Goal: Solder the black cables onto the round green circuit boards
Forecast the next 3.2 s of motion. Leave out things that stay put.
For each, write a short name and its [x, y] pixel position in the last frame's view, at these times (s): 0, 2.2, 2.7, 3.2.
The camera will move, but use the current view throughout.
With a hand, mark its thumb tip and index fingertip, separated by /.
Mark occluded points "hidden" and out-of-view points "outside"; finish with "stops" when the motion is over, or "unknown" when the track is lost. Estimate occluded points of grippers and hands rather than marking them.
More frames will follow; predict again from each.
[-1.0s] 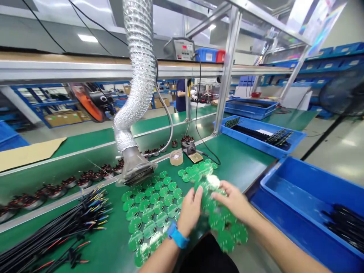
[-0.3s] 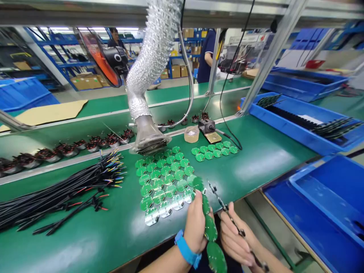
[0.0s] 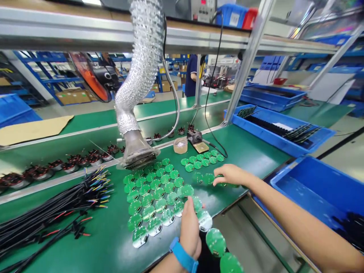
strip of round green circuit boards: [216, 180] [195, 165] hidden hidden
right hand: [212, 175]/[216, 177] [351, 268]/[354, 243] outside outside

